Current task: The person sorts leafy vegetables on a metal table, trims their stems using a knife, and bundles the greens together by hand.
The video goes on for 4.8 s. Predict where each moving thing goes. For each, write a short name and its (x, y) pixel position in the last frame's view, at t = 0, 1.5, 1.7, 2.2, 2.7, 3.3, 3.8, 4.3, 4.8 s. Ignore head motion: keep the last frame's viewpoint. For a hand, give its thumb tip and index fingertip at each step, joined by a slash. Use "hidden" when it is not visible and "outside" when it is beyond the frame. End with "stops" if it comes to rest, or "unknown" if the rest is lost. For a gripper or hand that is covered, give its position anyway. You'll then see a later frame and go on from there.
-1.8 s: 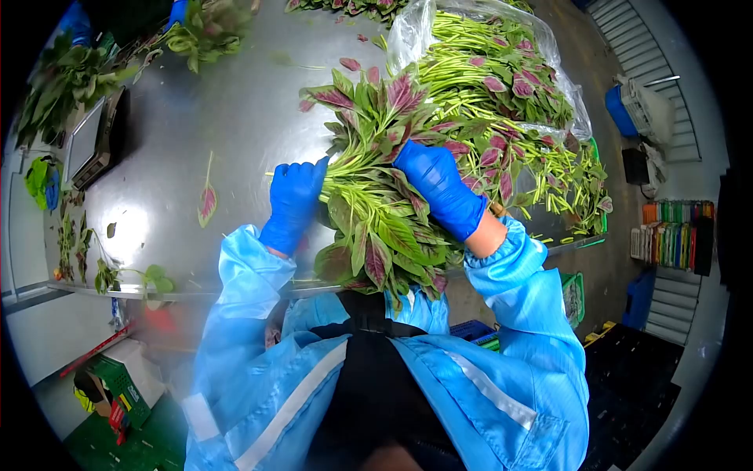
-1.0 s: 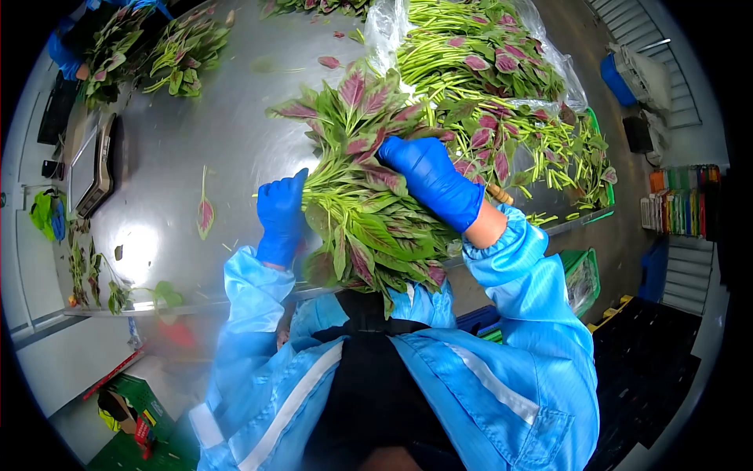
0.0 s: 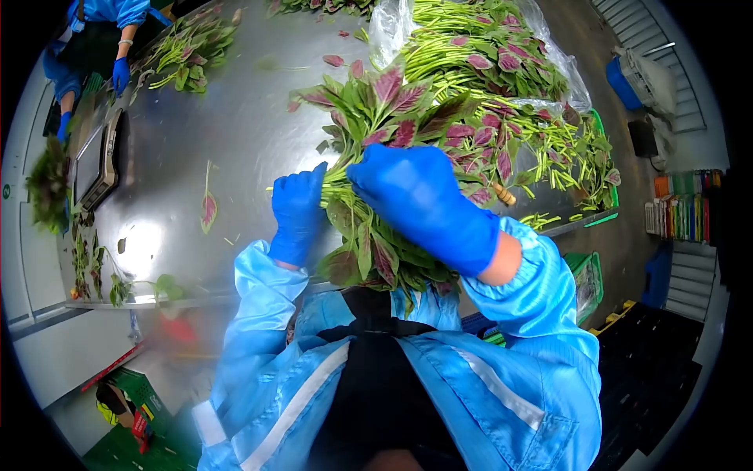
bunch of green and purple amaranth: (365, 194) (370, 175) (369, 180) (381, 173) (380, 146) (409, 159) (290, 175) (213, 172) (89, 175)
left hand: (319, 186)/(324, 164) (313, 182)/(327, 157) (314, 184)/(327, 160) (306, 180)/(314, 155) (321, 176)/(323, 158) (320, 190)/(322, 166) (300, 206)/(298, 184) (274, 212)/(274, 185) (124, 166)/(123, 157)
right hand: (371, 182)/(369, 176) (373, 148)/(375, 145) (372, 150)/(369, 146) (506, 90)/(514, 74) (340, 182)/(337, 175) (335, 213)/(331, 210) (474, 169)/(493, 126) (410, 189)/(411, 151) (318, 230)/(312, 217)

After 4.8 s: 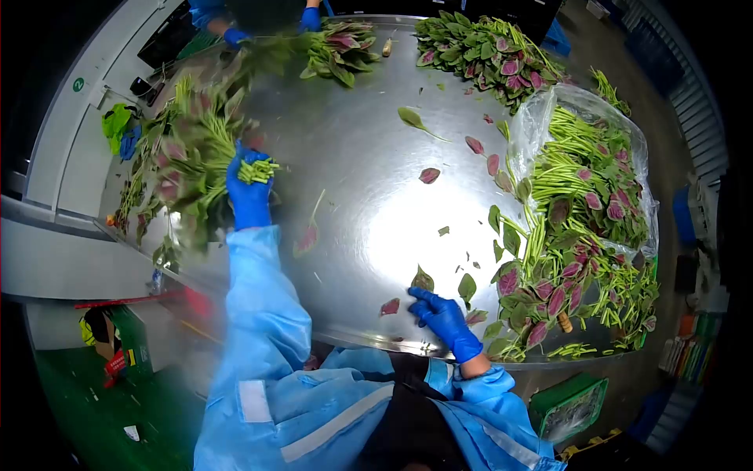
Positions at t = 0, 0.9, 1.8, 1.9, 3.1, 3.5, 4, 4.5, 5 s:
bunch of green and purple amaranth: (206, 159) (324, 121) (302, 123) (302, 123) (297, 112) (293, 113) (295, 118) (301, 120) (301, 120)
loose purple leaf with long stalk: (306, 238) (306, 238) (410, 260) (423, 262) hidden hidden hidden hidden hidden
left hand: (240, 158)/(242, 149) (282, 152)/(296, 148) (341, 239)/(324, 213) (408, 282)/(409, 251) (285, 129)/(295, 100) (280, 130)/(287, 107) (284, 121)/(286, 110) (280, 121)/(284, 111) (274, 120)/(279, 110)
right hand: (416, 309)/(414, 293) (403, 287)/(399, 289) (407, 294)/(402, 288) (407, 299)/(404, 291) (334, 132)/(326, 109) (316, 109)/(310, 101) (300, 108)/(299, 105) (316, 117)/(314, 119) (320, 119)/(318, 120)

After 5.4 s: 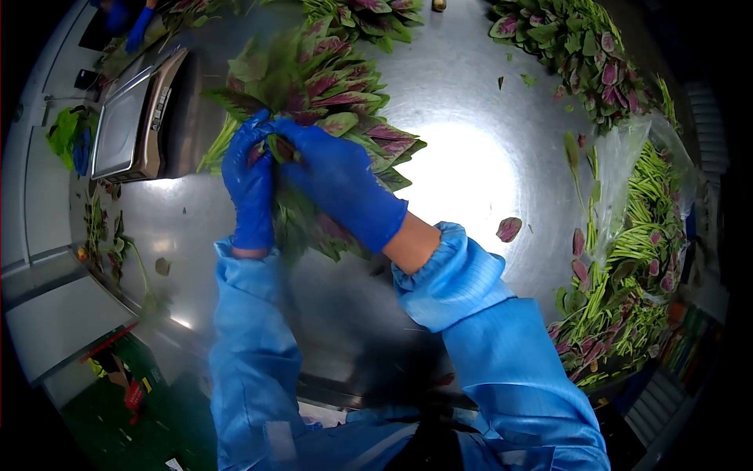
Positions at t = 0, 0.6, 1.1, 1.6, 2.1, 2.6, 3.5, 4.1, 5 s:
bunch of green and purple amaranth: (308, 120) (316, 150) stops
bunch of long-stemmed amaranth: hidden hidden hidden hidden (656, 251) (669, 248) (693, 252) (669, 399) (581, 405)
curved knife with wooden handle: (594, 362) (594, 362) (594, 362) (594, 362) (594, 362) (594, 362) (594, 362) (601, 371) (613, 387)
left hand: (265, 148)/(271, 126) (276, 263)/(216, 236) (482, 423)/(500, 395) (518, 399)/(533, 370) (545, 375)/(556, 357) (544, 373)/(553, 353) (652, 295)/(657, 264) (683, 386)/(690, 362) (589, 404)/(595, 387)
right hand: (295, 158)/(287, 129) (481, 338)/(465, 319) (532, 396)/(550, 379) (626, 355)/(644, 346) (635, 257)/(648, 222) (665, 256)/(671, 235) (691, 259)/(701, 236) unknown

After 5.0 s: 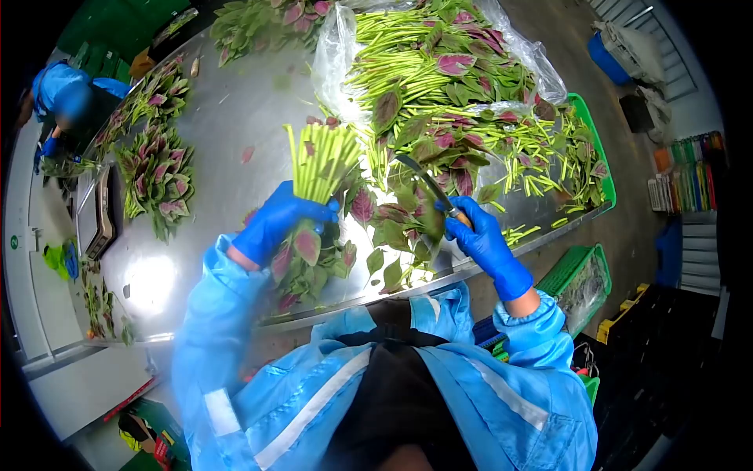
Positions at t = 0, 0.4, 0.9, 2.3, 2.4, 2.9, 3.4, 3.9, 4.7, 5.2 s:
bunch of long-stemmed amaranth: (309, 218) (328, 222) (292, 233) (314, 287) (315, 273) (326, 253) (273, 264) (335, 316) (327, 322) (325, 321)
curved knife with wooden handle: (442, 200) (361, 201) (441, 217) stops
left hand: (327, 214)/(335, 197) (355, 225)/(356, 216) (307, 205)/(308, 187) (324, 303)/(332, 283) (326, 301)/(333, 282) (337, 273)/(346, 256) (264, 268)/(266, 243) (332, 324)/(340, 296) (316, 348)/(318, 316) (313, 348)/(315, 317)
right hand: (449, 222)/(444, 205) (381, 221)/(380, 201) (443, 227)/(445, 217) (323, 267)/(324, 252) (324, 265)/(324, 254) (323, 238)/(315, 236) (277, 268)/(284, 236) (442, 206)/(422, 210) (380, 302)/(365, 293) (387, 237)/(388, 195)

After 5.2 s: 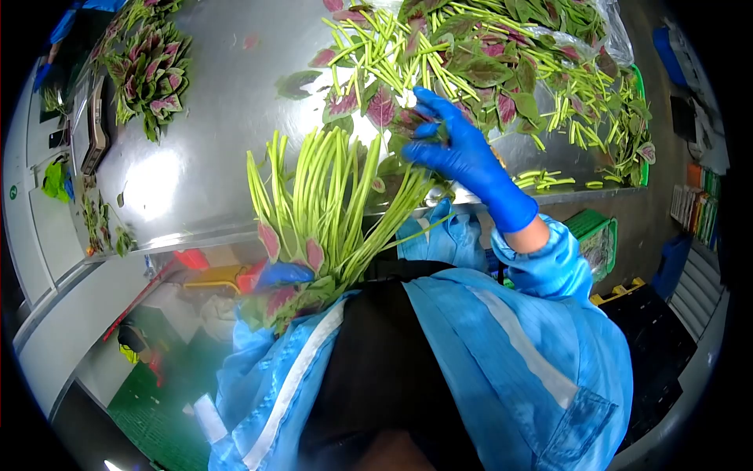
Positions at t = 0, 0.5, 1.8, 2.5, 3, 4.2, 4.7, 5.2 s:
bunch of long-stemmed amaranth: (318, 239) (322, 245) (340, 258) (342, 266) (338, 258) (344, 250) (340, 248) (330, 248)
left hand: (299, 272)/(307, 232) (304, 280)/(312, 239) (327, 288)/(336, 244) (346, 292)/(351, 240) (350, 267)/(345, 225) (351, 262)/(358, 233) (322, 236)/(340, 225) (338, 281)/(347, 222)
right hand: (410, 148)/(418, 95) (446, 109)/(429, 105) (460, 86)/(460, 67) (357, 244)/(362, 195) (375, 223)/(368, 218) (330, 151)/(336, 132) (389, 117)/(386, 82) (363, 226)/(351, 215)

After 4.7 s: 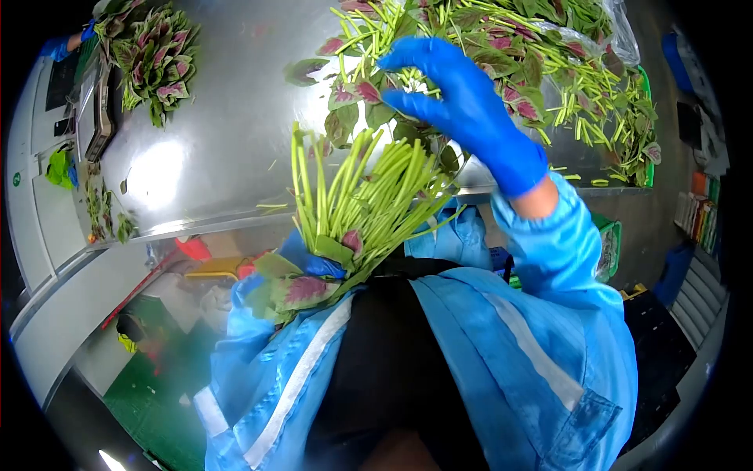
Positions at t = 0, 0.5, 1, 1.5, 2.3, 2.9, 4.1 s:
bunch of long-stemmed amaranth: (341, 233) (331, 231) hidden hidden (350, 222) (354, 250) (354, 119)
left hand: (323, 219)/(342, 210) (337, 265)/(350, 206) unknown
right hand: (394, 97)/(392, 63) (365, 208)/(353, 196) (378, 209)/(363, 186) (394, 165)/(392, 157) (432, 141)/(396, 154) (350, 221)/(297, 161) (370, 185)/(368, 173)

